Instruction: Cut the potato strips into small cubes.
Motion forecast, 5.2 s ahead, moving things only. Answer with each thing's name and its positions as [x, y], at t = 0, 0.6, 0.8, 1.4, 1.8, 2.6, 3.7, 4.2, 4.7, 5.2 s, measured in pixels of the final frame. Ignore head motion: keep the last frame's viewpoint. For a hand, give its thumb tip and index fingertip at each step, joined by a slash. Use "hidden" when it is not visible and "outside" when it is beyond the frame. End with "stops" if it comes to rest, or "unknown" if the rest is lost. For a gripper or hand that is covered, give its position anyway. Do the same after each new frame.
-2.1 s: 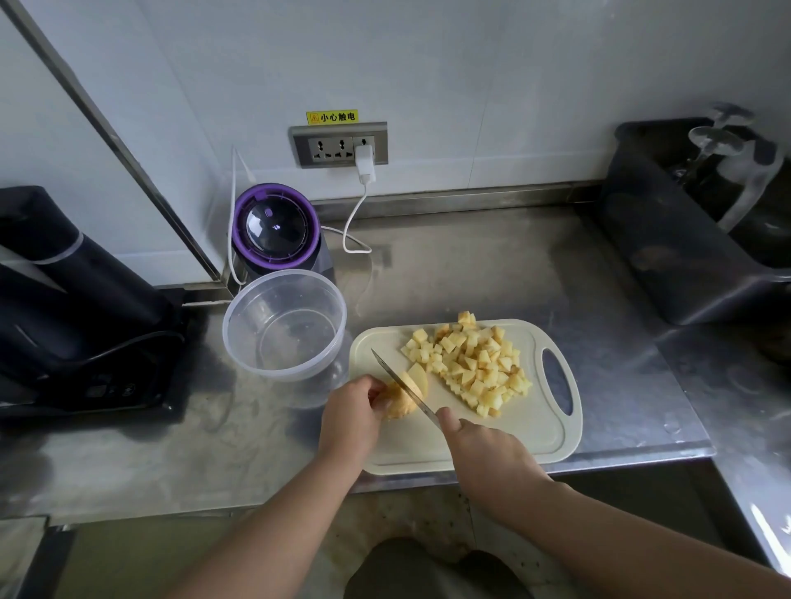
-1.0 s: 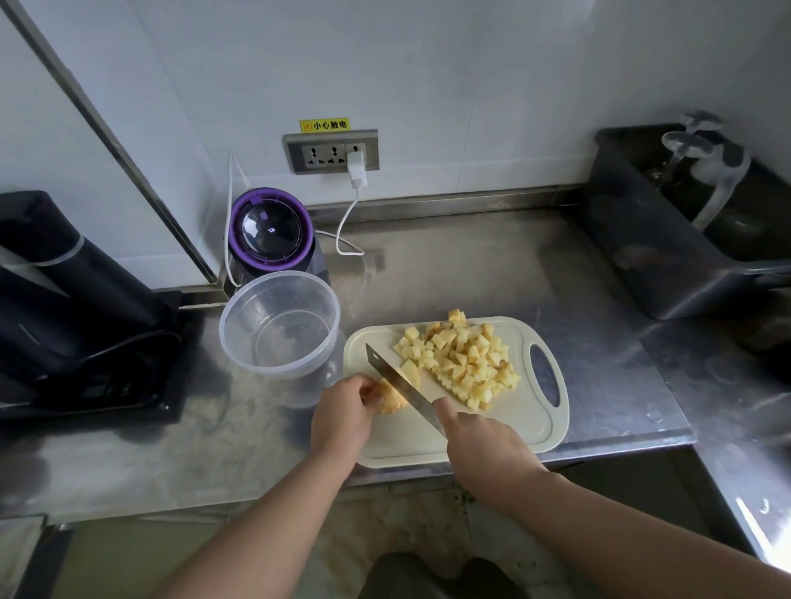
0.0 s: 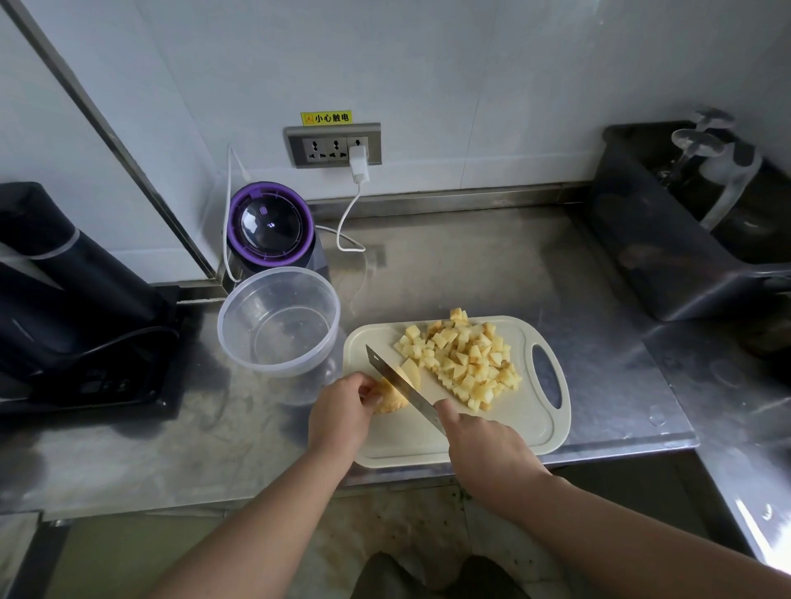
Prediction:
right hand: [452, 440]/[432, 398] [443, 456]/[427, 414] [448, 454]/[430, 410] [450, 440]/[429, 400] [448, 439]/[429, 400] [437, 456]/[421, 410] [447, 442]/[425, 399] [438, 455]/[419, 409] [441, 441]/[419, 399] [439, 443]/[417, 396]

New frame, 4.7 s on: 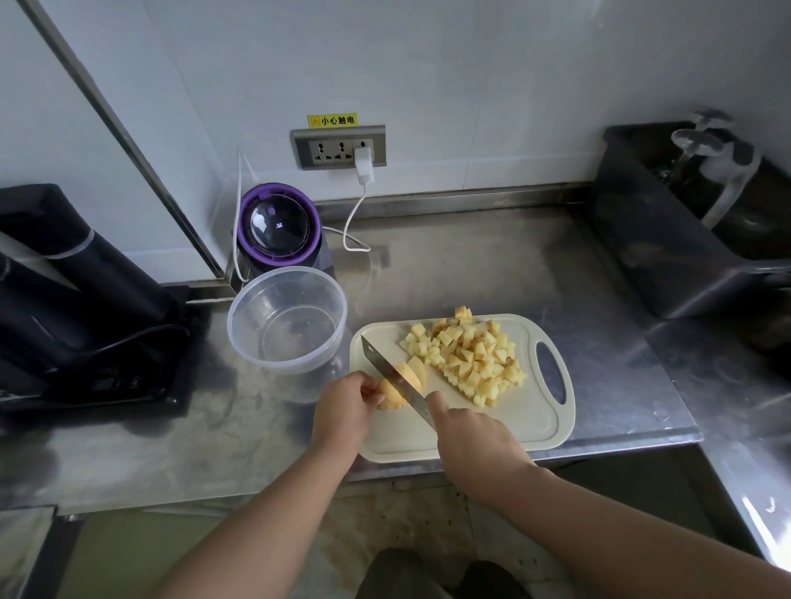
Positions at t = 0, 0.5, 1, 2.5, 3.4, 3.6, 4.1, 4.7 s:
right hand: [448, 435]/[426, 395] [446, 437]/[424, 391] [438, 448]/[421, 402] [442, 435]/[421, 391] [433, 443]/[413, 399] [443, 432]/[418, 393] [434, 436]/[411, 392] [435, 442]/[415, 397]

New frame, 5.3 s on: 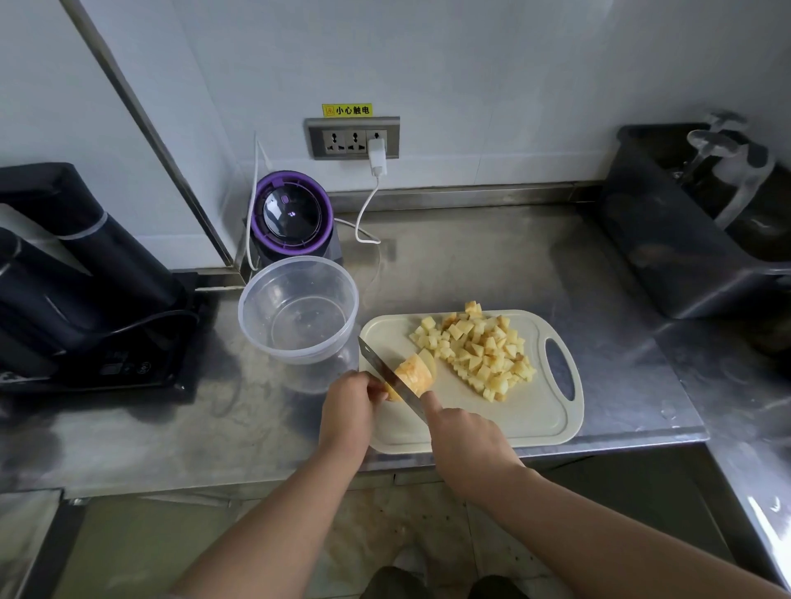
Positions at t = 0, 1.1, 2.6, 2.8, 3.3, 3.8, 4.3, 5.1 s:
steel kitchen knife: [395, 382] [393, 383] [449, 358] [458, 356] [465, 351] [466, 348] [467, 352] [462, 354]
small potato end piece: hidden hidden [421, 406] [428, 406] [411, 399] [393, 391] stops
left hand: [378, 386]/[381, 388] [375, 386]/[376, 384] [426, 402]/[419, 377] [433, 404]/[417, 384] [422, 415]/[433, 400] [400, 365]/[387, 373] [409, 366]/[390, 375] [392, 390]/[386, 376]
right hand: [440, 439]/[420, 388] [440, 439]/[417, 389] [479, 399]/[479, 366] [486, 396]/[486, 366] [499, 389]/[494, 380] [497, 392]/[495, 363] [501, 388]/[497, 377] [491, 388]/[489, 379]

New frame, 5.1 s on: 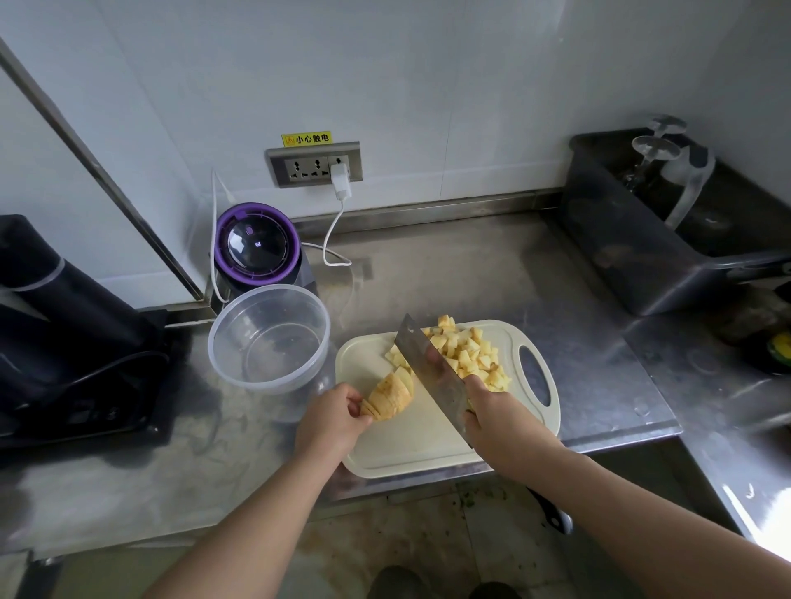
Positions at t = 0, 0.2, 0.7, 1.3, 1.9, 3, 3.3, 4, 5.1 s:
steel kitchen knife: [434, 371] [435, 373] [452, 375] [450, 377] [463, 381] [479, 428] [471, 431] [462, 427] [487, 388]
small potato end piece: [368, 409] [366, 414] [370, 410] [374, 415] [378, 420] [437, 419] [434, 422] [431, 420] [447, 407]
left hand: [371, 412]/[363, 398] [364, 417]/[356, 406] [369, 410]/[362, 404] [362, 409]/[360, 410] [395, 433]/[393, 429] [434, 415]/[430, 410] [429, 415]/[432, 411] [436, 415]/[433, 414] [446, 400]/[446, 396]
right hand: [464, 403]/[462, 393] [466, 403]/[465, 396] [483, 407]/[481, 399] [481, 412]/[480, 404] [494, 417]/[492, 394] [539, 468]/[515, 440] [533, 471]/[504, 443] [518, 472]/[492, 439] [546, 440]/[520, 405]

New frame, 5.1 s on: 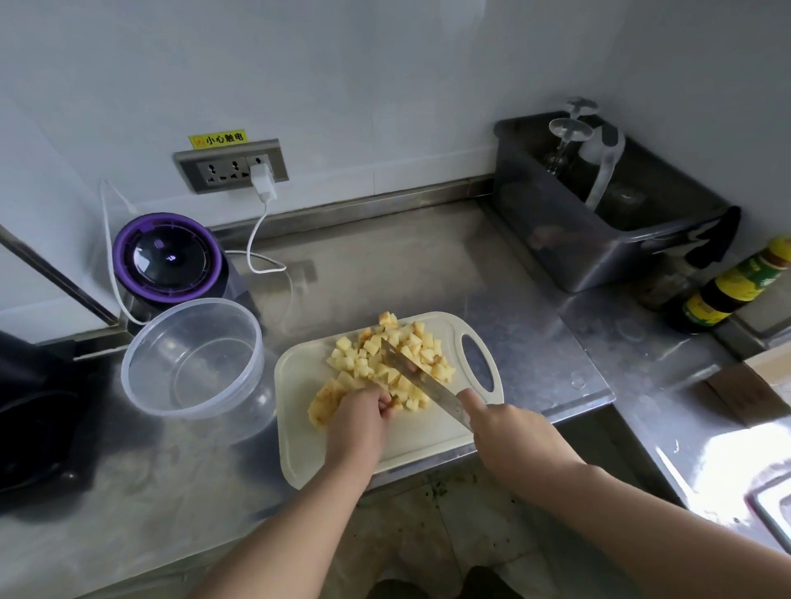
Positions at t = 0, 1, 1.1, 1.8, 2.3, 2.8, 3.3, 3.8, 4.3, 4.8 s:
steel kitchen knife: [426, 383] [387, 387] [387, 391] [377, 401] [369, 391] [338, 383] [345, 386] [372, 381] [392, 390] [391, 396]
large peeled potato chunk: [330, 400] [334, 400] [333, 401] [329, 402] [323, 401] [300, 384] stops
small bunch of potato strips: hidden hidden hidden hidden hidden hidden [286, 404] [360, 437] [356, 427] [355, 422]
left hand: [390, 399]/[391, 395] [330, 416]/[318, 416] [330, 415]/[318, 415] [331, 407]/[316, 399] [329, 406]/[311, 399] [309, 392]/[294, 394] [305, 402]/[284, 391] [357, 420]/[352, 430] [365, 417]/[348, 394] [367, 427]/[349, 404]
right hand: [486, 428]/[460, 396] [433, 423]/[414, 384] [435, 432]/[414, 392] [418, 440]/[400, 402] [416, 420]/[397, 389] [397, 408]/[366, 381] [400, 412]/[374, 380] [415, 412]/[401, 375] [429, 427]/[418, 384] [435, 434]/[421, 401]

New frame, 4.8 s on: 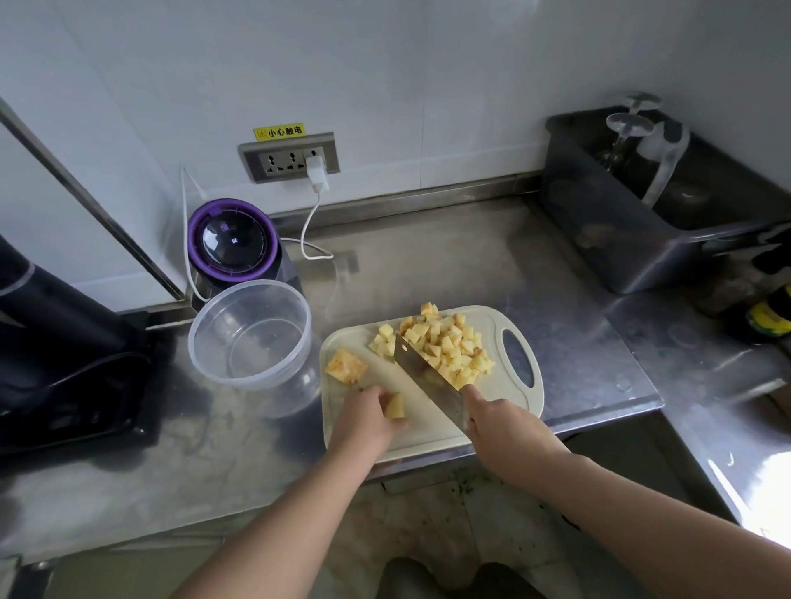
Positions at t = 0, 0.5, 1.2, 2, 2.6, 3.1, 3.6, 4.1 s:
steel kitchen knife: [433, 382] [420, 389] [419, 390] [414, 396] [414, 401] [415, 399] [412, 404] [418, 394]
small bunch of potato strips: [394, 405] [403, 390] [404, 392] [403, 400] stops
left hand: [406, 411]/[390, 388] [398, 391]/[395, 382] [402, 384]/[401, 393] [401, 396]/[404, 402] [399, 396]/[400, 392] [404, 399]/[397, 395] [402, 395]/[398, 395] [397, 399]/[390, 395]
right hand: [475, 422]/[461, 389] [466, 434]/[442, 398] [464, 436]/[441, 402] [473, 445]/[443, 408] [463, 449]/[438, 413] [469, 446]/[444, 414] [464, 455]/[439, 413] [469, 443]/[448, 412]

